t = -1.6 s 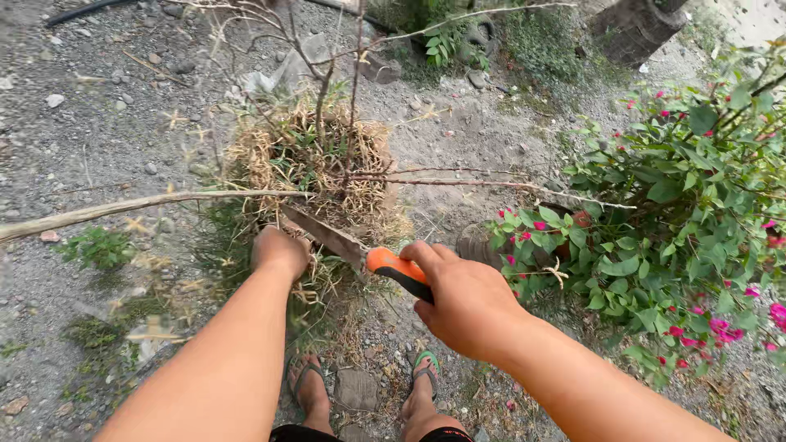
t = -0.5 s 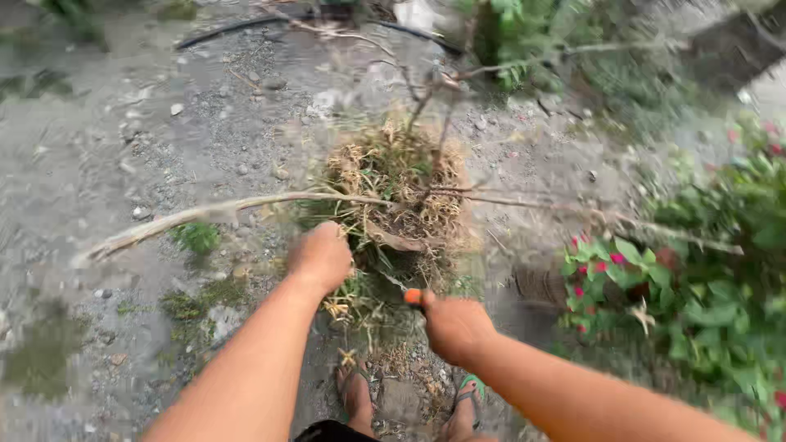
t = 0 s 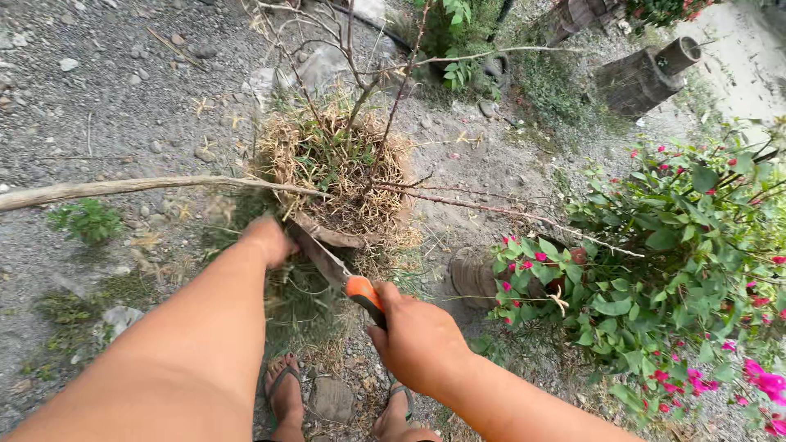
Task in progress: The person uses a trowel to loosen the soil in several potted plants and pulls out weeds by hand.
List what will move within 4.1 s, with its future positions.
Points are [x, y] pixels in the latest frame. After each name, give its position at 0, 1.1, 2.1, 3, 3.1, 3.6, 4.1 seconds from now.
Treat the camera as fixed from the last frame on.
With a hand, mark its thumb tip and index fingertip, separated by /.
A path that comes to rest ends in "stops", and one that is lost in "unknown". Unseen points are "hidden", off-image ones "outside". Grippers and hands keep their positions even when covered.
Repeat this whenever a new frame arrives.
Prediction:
trowel with orange and black handle: [345, 277] [339, 277] [387, 295] [416, 301] [435, 311] [460, 302] [462, 326]
large clump of green and dry grass: [285, 280] [221, 271] [269, 242] [277, 266] [292, 266] [339, 308] [349, 388]
left hand: [299, 243]/[287, 221] [158, 252]/[104, 227] [316, 260]/[291, 241] [358, 284]/[290, 253] [382, 296]/[341, 262] [361, 294]/[350, 294] [247, 364]/[225, 373]
right hand: [375, 334]/[386, 303] [366, 325]/[378, 298] [421, 349]/[431, 320] [446, 356]/[456, 333] [463, 369]/[474, 350] [476, 349]/[486, 335] [492, 365]/[496, 340]

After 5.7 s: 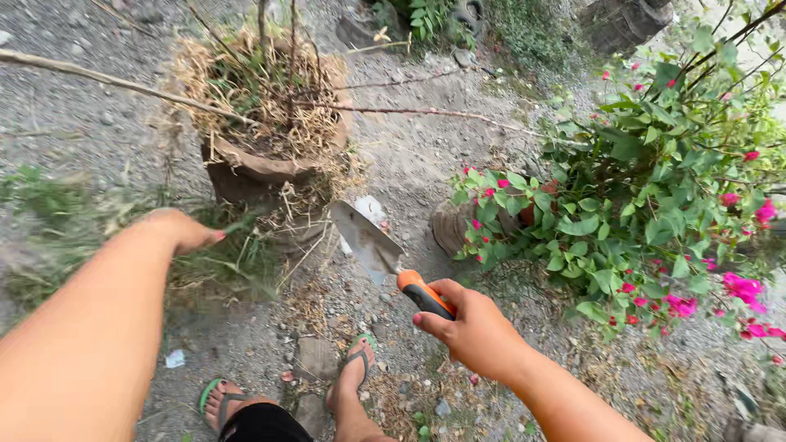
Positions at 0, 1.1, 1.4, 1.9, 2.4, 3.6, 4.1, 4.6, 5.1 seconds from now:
trowel with orange and black handle: [393, 266] [362, 258] [382, 240] [436, 229] [428, 222] [261, 177] [233, 176] [129, 170] [72, 182]
large clump of green and dry grass: [154, 246] [147, 187] stops
left hand: [226, 233]/[184, 233] [18, 301]/outside [346, 209]/[333, 199] [300, 214]/[291, 234] outside outside outside outside [66, 46]/[99, 49]
right hand: [412, 320]/[419, 299] [381, 308]/[388, 282] [405, 292]/[414, 265] [451, 284]/[456, 263] [449, 278]/[443, 260] [267, 185]/[265, 203] [218, 190]/[221, 218] [119, 198]/[111, 214] outside/[43, 225]

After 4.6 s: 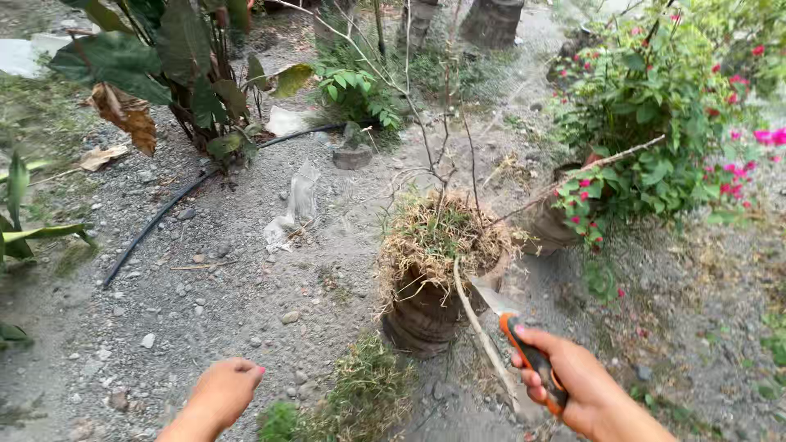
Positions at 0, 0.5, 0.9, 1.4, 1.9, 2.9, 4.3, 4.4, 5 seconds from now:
trowel with orange and black handle: [506, 317] [493, 342] [414, 322] [411, 254] [417, 244] [421, 265] [420, 235] stops
tuft of green and dry weeds: hidden hidden [405, 213] [411, 218] [406, 213] [421, 213] [420, 209] [393, 213] [415, 198]
left hand: [260, 371]/[255, 376] [379, 287]/[379, 278] [410, 248]/[423, 232] [425, 245]/[425, 242] [420, 244]/[421, 244] [429, 241]/[426, 243] [428, 233]/[425, 236] [415, 242]/[407, 250] [425, 227]/[428, 221]
right hand: [525, 331]/[520, 345] [507, 383]/[500, 375] [394, 370]/[410, 359] [389, 286]/[410, 282] [404, 263]/[417, 263] [422, 290]/[420, 287] [410, 253]/[424, 249] [407, 251]/[420, 239] [403, 252]/[420, 248]

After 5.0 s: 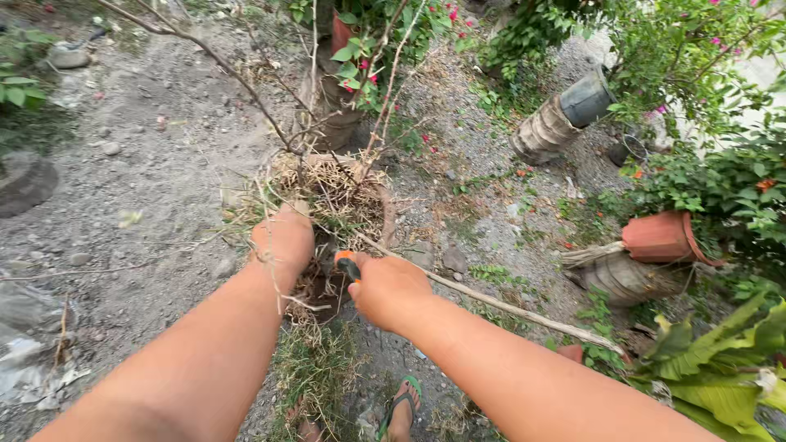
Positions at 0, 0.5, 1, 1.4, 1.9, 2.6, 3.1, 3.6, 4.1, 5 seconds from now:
trowel with orange and black handle: [340, 257] [343, 255] [344, 259] [348, 257] [359, 279] [398, 289] [409, 293] [508, 318] [703, 199] [448, 216]
long pale wooden stick: [485, 298] [485, 298] [485, 298] [485, 298] [485, 298] [485, 298] [485, 298] [491, 301] [661, 230] hidden
tuft of green and dry weeds: [260, 206] [266, 222] [187, 294] hidden hidden hidden hidden hidden hidden hidden
handful of dry grass stems: hidden hidden [297, 277] [315, 285] [278, 295] [337, 323] [254, 357] hidden hidden hidden
tangle of dry weeds and roots: hidden hidden hidden hidden hidden hidden [338, 234] [338, 234] [338, 234] [355, 239]
left hand: [305, 228]/[297, 217] [313, 234]/[307, 233] [246, 299]/[217, 288] [312, 277]/[304, 272] [261, 305]/[236, 305] [323, 294]/[318, 293] [230, 367]/[206, 333] [358, 264]/[361, 230] [354, 271]/[352, 247] [335, 232]/[331, 237]
right hand: [354, 291]/[354, 266] [354, 288]/[353, 260] [356, 290]/[361, 271] [366, 290]/[351, 264] [375, 324]/[384, 290] [419, 331]/[429, 299] [430, 333]/[432, 299] [506, 380]/[510, 332] [756, 210]/[707, 198] [484, 236]/[465, 219]

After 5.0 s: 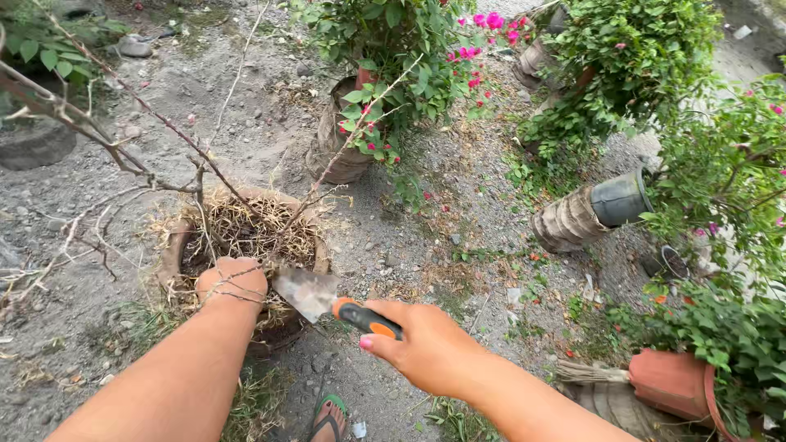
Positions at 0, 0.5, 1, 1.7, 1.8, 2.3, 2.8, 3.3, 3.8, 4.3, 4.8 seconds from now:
trowel with orange and black handle: [334, 306] [325, 291] [324, 295] [327, 291] [324, 295] [319, 303] [316, 306] [319, 305] [317, 305] [313, 302] [357, 299]
tangle of dry weeds and roots: [252, 295] [263, 308] [260, 311] [267, 302] [265, 299] [262, 305] [257, 317] [264, 294] [250, 303] [255, 305] [249, 313]
left hand: [249, 277]/[247, 280] [243, 281]/[248, 276] [244, 273]/[236, 279] [270, 288]/[227, 262] [280, 294]/[230, 270] [238, 313]/[235, 314] [237, 328]/[230, 310] [247, 295]/[244, 293] [221, 299]/[221, 299] [237, 326]/[230, 318] [208, 322]/[207, 322]
right hand: [365, 347]/[361, 313] [355, 318]/[343, 288] [350, 327]/[344, 293] [358, 323]/[347, 292] [357, 327]/[345, 296] [349, 340]/[342, 308] [344, 345]/[337, 309] [348, 346]/[339, 307] [346, 346]/[340, 304] [346, 342]/[337, 304] [398, 326]/[388, 307]

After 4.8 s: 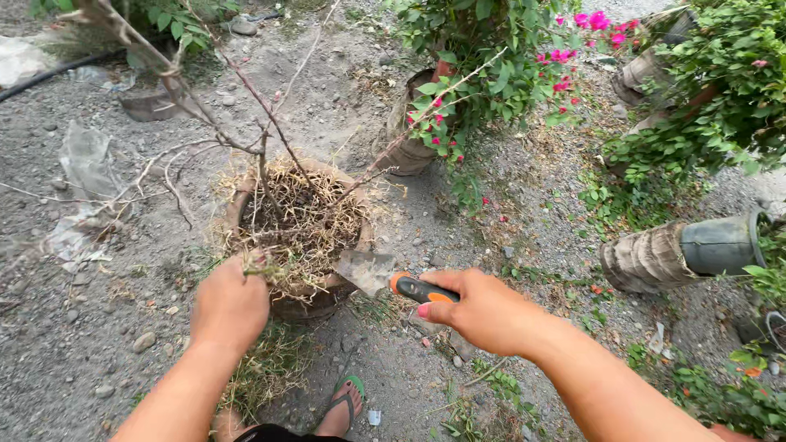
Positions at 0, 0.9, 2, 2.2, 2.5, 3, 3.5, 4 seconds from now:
trowel with orange and black handle: [389, 280] [369, 282] [346, 265] [348, 265] [354, 275] [350, 285] [335, 285] [338, 281]
tangle of dry weeds and roots: [289, 270] [303, 265] [310, 256] [287, 252] [234, 257] hidden hidden hidden
left hand: [254, 271]/[255, 271] [299, 266]/[296, 266] [315, 264]/[293, 270] [290, 250]/[287, 268] [206, 256]/[203, 257] [279, 237]/[277, 238] [264, 236]/[258, 235] [322, 273]/[305, 261]
right hand: [424, 316]/[419, 296] [400, 318]/[394, 289] [375, 290]/[356, 259] [381, 292]/[375, 263] [382, 303]/[380, 274] [376, 325]/[373, 294] [350, 325]/[353, 289] [359, 316]/[360, 282]

